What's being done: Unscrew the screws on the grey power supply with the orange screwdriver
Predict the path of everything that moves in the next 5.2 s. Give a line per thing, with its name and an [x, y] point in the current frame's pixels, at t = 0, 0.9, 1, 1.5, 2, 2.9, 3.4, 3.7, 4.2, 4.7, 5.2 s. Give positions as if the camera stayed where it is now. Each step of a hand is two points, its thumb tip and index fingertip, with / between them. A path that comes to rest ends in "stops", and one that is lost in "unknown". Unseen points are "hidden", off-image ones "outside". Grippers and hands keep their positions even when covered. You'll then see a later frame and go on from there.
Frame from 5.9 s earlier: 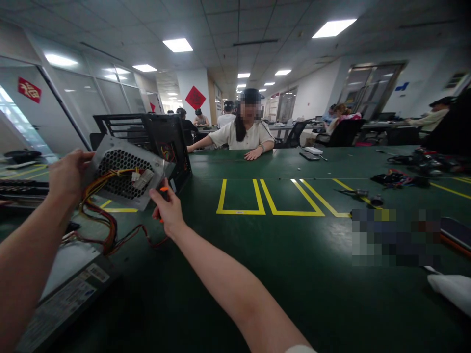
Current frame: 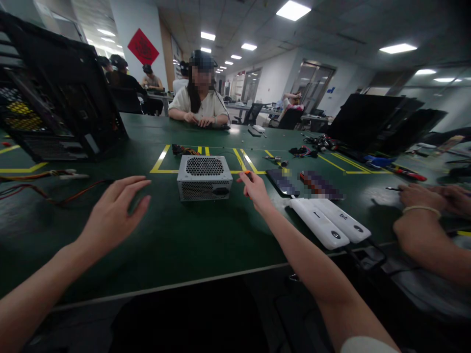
orange and black screwdriver: [247, 174] [251, 204] [249, 210] [254, 216] [250, 216] [249, 218] [225, 234] [225, 235] [227, 233] [243, 227] [239, 222]
left hand: [150, 200]/[153, 182] [212, 208]/[217, 202] [213, 207]/[220, 199] [206, 204]/[211, 199] [214, 205]/[212, 204] [209, 199]/[209, 199] [206, 194]/[206, 186] [208, 197]/[208, 186] [211, 198]/[213, 191] [221, 204]/[226, 195] [221, 204]/[226, 194]
right hand: [241, 172]/[240, 178] [248, 214]/[245, 205] [247, 221]/[244, 208] [253, 225]/[252, 212] [250, 227]/[248, 214] [248, 229]/[249, 216] [226, 244]/[222, 234] [226, 244]/[222, 235] [228, 240]/[224, 235] [244, 226]/[239, 224] [241, 222]/[237, 220]

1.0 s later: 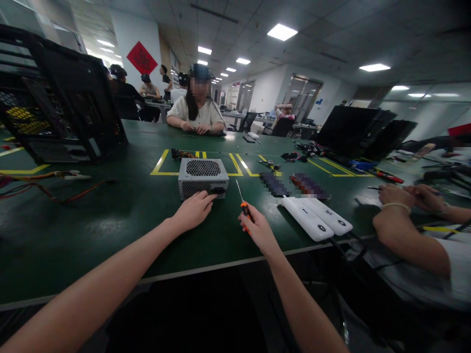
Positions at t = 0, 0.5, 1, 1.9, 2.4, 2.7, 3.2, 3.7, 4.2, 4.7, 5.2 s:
orange and black screwdriver: [244, 205] [248, 209] [245, 209] [243, 212] [223, 224] [223, 224] [225, 223] [238, 218] [235, 215] stops
left hand: [211, 203]/[217, 196] [205, 200]/[209, 197] [212, 202]/[210, 202] [208, 195]/[208, 195] [205, 189]/[205, 182] [208, 191]/[207, 183] [210, 193]/[211, 188] [218, 200]/[223, 192] stops
right hand: [242, 214]/[239, 204] [247, 217]/[246, 207] [244, 219]/[243, 208] [243, 220]/[243, 210] [224, 231]/[220, 224] [224, 231]/[220, 225] [225, 228]/[222, 225] [239, 218]/[235, 216] [237, 215]/[233, 213] stops

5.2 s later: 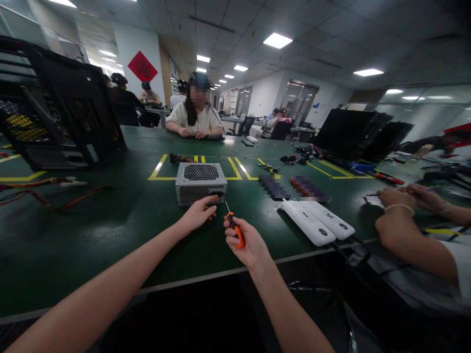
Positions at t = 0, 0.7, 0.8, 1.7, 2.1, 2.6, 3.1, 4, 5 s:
orange and black screwdriver: [232, 219] [232, 221] [234, 220] [231, 216] [230, 216] [223, 219] [227, 216] [222, 222] [225, 218]
left hand: [218, 208]/[221, 196] [216, 196]/[219, 181] [215, 196]/[219, 182] [215, 197]/[218, 182] [215, 196]/[218, 181] [209, 199]/[210, 183] stops
right hand: [233, 219]/[231, 217] [232, 219]/[230, 218] [232, 219]/[231, 218] [237, 227]/[231, 219] [232, 226]/[229, 216] [222, 230]/[220, 223] [229, 225]/[229, 219] [224, 236]/[223, 224] [225, 230]/[227, 223]

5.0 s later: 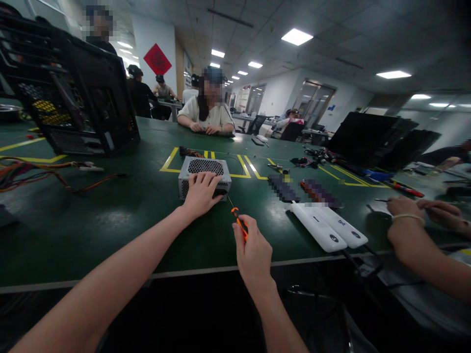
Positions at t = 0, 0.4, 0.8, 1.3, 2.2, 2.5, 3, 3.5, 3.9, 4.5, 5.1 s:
right hand: [237, 225]/[238, 219] [238, 226]/[238, 217] [233, 230]/[232, 217] [234, 230]/[232, 219] [236, 226]/[234, 218] [235, 230]/[228, 221] [235, 230]/[226, 221] [239, 229]/[232, 224] stops

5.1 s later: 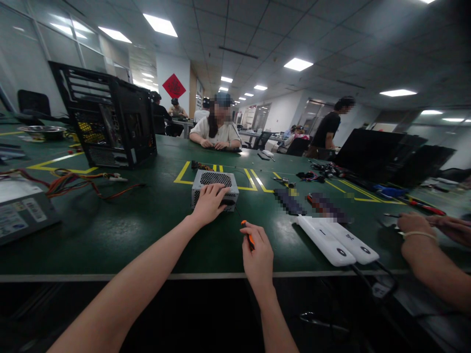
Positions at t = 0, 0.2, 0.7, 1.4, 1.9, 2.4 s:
left hand: [225, 204]/[230, 189] [225, 204]/[230, 190] [225, 206]/[229, 197] [225, 204]/[227, 199] stops

